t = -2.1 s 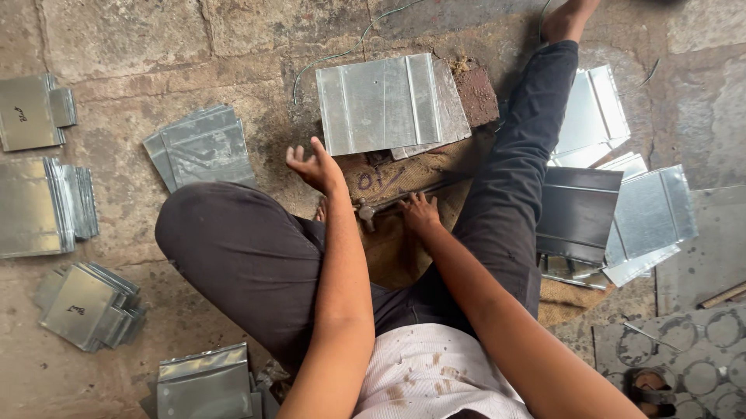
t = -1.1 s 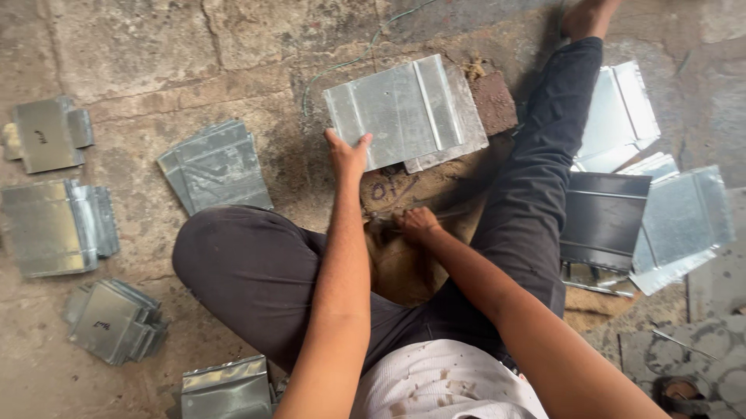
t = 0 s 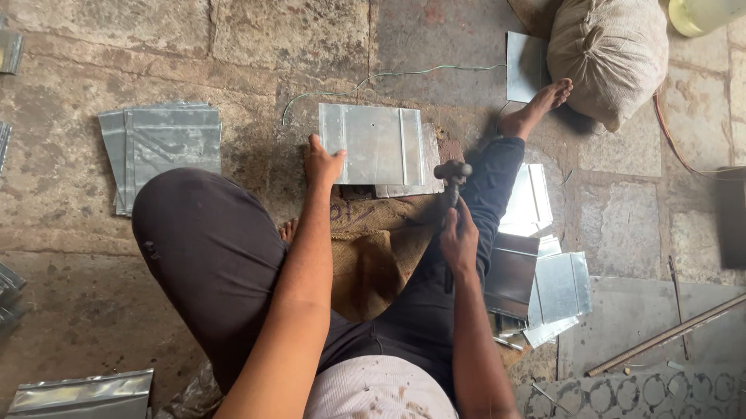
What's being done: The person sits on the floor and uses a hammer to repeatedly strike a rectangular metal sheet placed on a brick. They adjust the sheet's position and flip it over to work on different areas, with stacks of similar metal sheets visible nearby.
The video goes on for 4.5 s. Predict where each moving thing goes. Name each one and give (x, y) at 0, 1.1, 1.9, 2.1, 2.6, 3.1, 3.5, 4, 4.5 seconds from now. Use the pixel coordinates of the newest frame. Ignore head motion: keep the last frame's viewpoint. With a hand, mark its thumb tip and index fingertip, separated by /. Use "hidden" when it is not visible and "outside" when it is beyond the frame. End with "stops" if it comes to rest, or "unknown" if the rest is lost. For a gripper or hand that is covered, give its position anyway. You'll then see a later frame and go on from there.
creased rectangular metal sheet: (372, 144) (370, 152) (378, 144) (377, 140) (383, 142) (380, 139) (378, 140) (387, 138) (379, 139)
metal hammer: (452, 209) (454, 167) (460, 202) (447, 208) (448, 215) (656, 341) (500, 178) (472, 213) (713, 288)
left hand: (343, 152)/(315, 136) (342, 159)/(313, 143) (359, 150)/(328, 143) (360, 147)/(330, 140) (364, 146)/(327, 133) (362, 145)/(332, 135) stops
right hand: (450, 212)/(454, 198) (453, 178)/(453, 167) (441, 227)/(458, 216) (431, 231)/(428, 242) (445, 239)/(435, 252) (572, 291)/(573, 252) (480, 238)/(489, 231) (462, 245)/(459, 237) (656, 284)/(647, 263)

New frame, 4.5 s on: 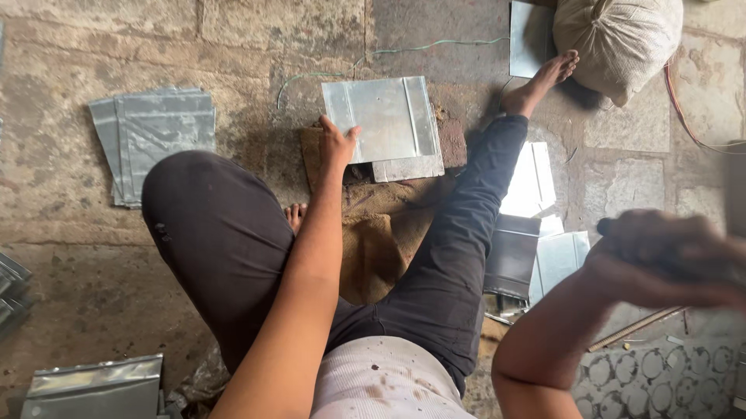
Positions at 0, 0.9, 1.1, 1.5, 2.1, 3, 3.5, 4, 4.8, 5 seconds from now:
creased rectangular metal sheet: (377, 119) (380, 122) (378, 120) (379, 125) (376, 125) (373, 134) (375, 133) (376, 135) (366, 136) (363, 141)
metal hammer: (709, 256) (653, 309) (432, 192) (707, 265) (523, 146) (683, 244) (462, 152) (501, 215) (450, 175) (445, 163)
left hand: (359, 127)/(328, 119) (356, 129)/(321, 118) (358, 127)/(323, 113) (364, 128)/(322, 122) (360, 128)/(323, 122) (355, 135)/(314, 127) (355, 134)/(314, 125) (353, 137)/(314, 127) (351, 143)/(309, 128) (346, 143)/(304, 130)
right hand: (656, 254)/(647, 234) (586, 269)/(580, 238) (443, 225)/(438, 230) (653, 268)/(618, 259) (516, 205)/(499, 208) (602, 244)/(581, 217) (466, 200)/(450, 213) (467, 223)/(467, 213) (445, 208)/(444, 207) (449, 205)/(442, 214)

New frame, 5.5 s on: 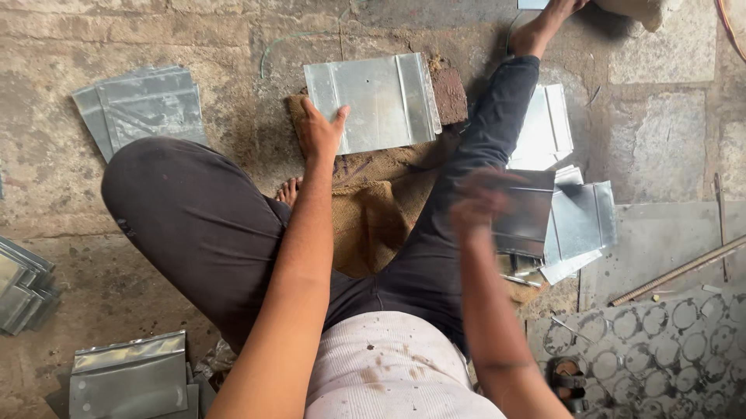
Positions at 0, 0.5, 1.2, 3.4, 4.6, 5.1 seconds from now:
creased rectangular metal sheet: (367, 104) (371, 109) (371, 110) (369, 113) (374, 128) (377, 118)
metal hammer: (519, 180) (669, 188) (647, 141) (687, 73) (432, 121) (598, 160)
right hand: (496, 197)/(501, 179) (579, 204)/(577, 185) (582, 189)/(564, 185) (631, 127)/(600, 111) (440, 155)/(446, 161) (500, 144)/(499, 133)

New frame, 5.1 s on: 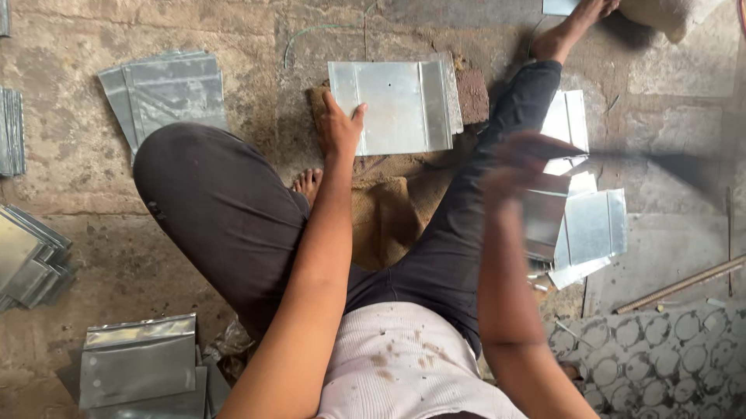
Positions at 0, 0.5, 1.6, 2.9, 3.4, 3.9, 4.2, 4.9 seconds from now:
creased rectangular metal sheet: (389, 108) (389, 104) (387, 99) (389, 102) (389, 98) (387, 94) (390, 78) (377, 70)
metal hammer: (612, 157) (634, 51) (449, 90) (423, 135) (498, 80) (435, 110) (451, 130) (448, 137)
left hand: (362, 108)/(325, 97) (363, 107)/(324, 92) (362, 95)/(323, 82) (364, 99)/(325, 88) (362, 89)/(326, 79) (361, 86)/(327, 79) (361, 71)/(332, 69) (355, 72)/(323, 68)
right hand: (514, 137)/(513, 127) (591, 118)/(568, 115) (445, 121)/(448, 129) (431, 163)/(423, 171) (479, 120)/(459, 127) (445, 129)/(436, 149) (453, 151)/(445, 166) (448, 168)/(441, 181)

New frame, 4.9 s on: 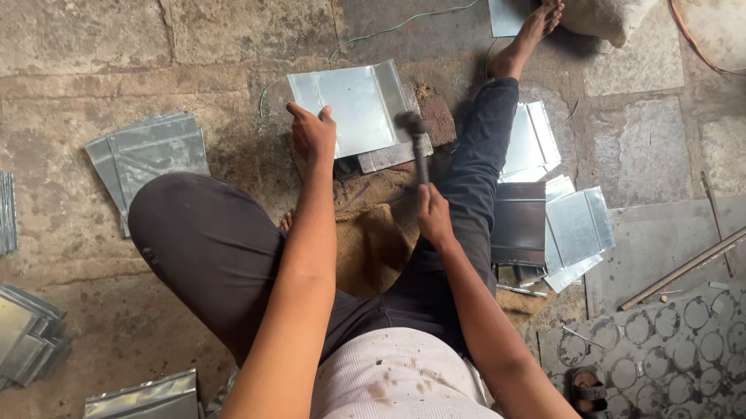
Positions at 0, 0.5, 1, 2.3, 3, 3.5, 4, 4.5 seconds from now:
creased rectangular metal sheet: (349, 108) (378, 92) (370, 144) (351, 126) (353, 119) stops
metal hammer: (420, 161) (424, 188) (422, 196) (425, 182) (644, 300) (544, 169) (467, 142) (419, 188)
left hand: (327, 113)/(297, 113) (344, 116)/(336, 113) (308, 156)/(293, 144) (335, 130)/(289, 132) (340, 124)/(294, 127) (343, 125)/(306, 130) stops
right hand: (424, 189)/(420, 203) (428, 202)/(415, 221) (435, 196)/(411, 216) (424, 198)/(420, 218) (614, 293)/(577, 252) (511, 216)/(482, 208) (472, 191)/(458, 205) (433, 208)/(429, 224)

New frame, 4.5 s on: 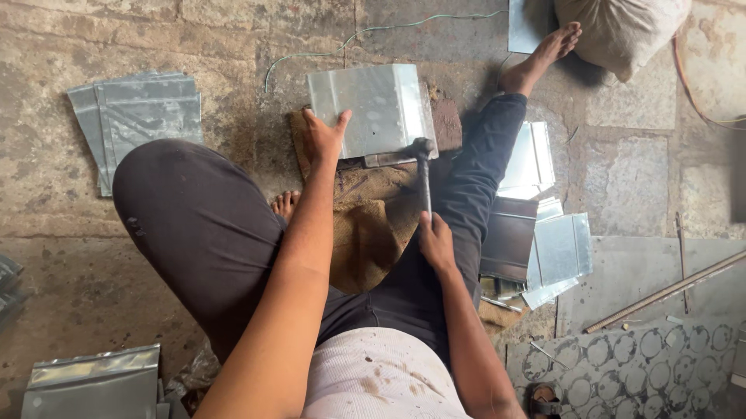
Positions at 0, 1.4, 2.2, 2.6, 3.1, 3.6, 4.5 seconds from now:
creased rectangular metal sheet: (367, 111) (372, 118) (371, 119) (369, 130) (364, 123) (370, 134) (369, 139)
metal hammer: (425, 190) (461, 172) (425, 168) (663, 232) (471, 113) (456, 161) (436, 129)
left hand: (351, 114)/(311, 116) (351, 119)/(313, 121) (349, 124)/(307, 121) (347, 131)/(305, 129) (347, 132)/(305, 127) (346, 133)/(308, 132) (343, 135)/(305, 134)
right hand: (437, 211)/(430, 226) (453, 199)/(456, 201) (430, 196)/(427, 205) (583, 237)/(554, 211) (475, 181)/(461, 190) (459, 186)/(469, 188) (440, 165)/(435, 179)

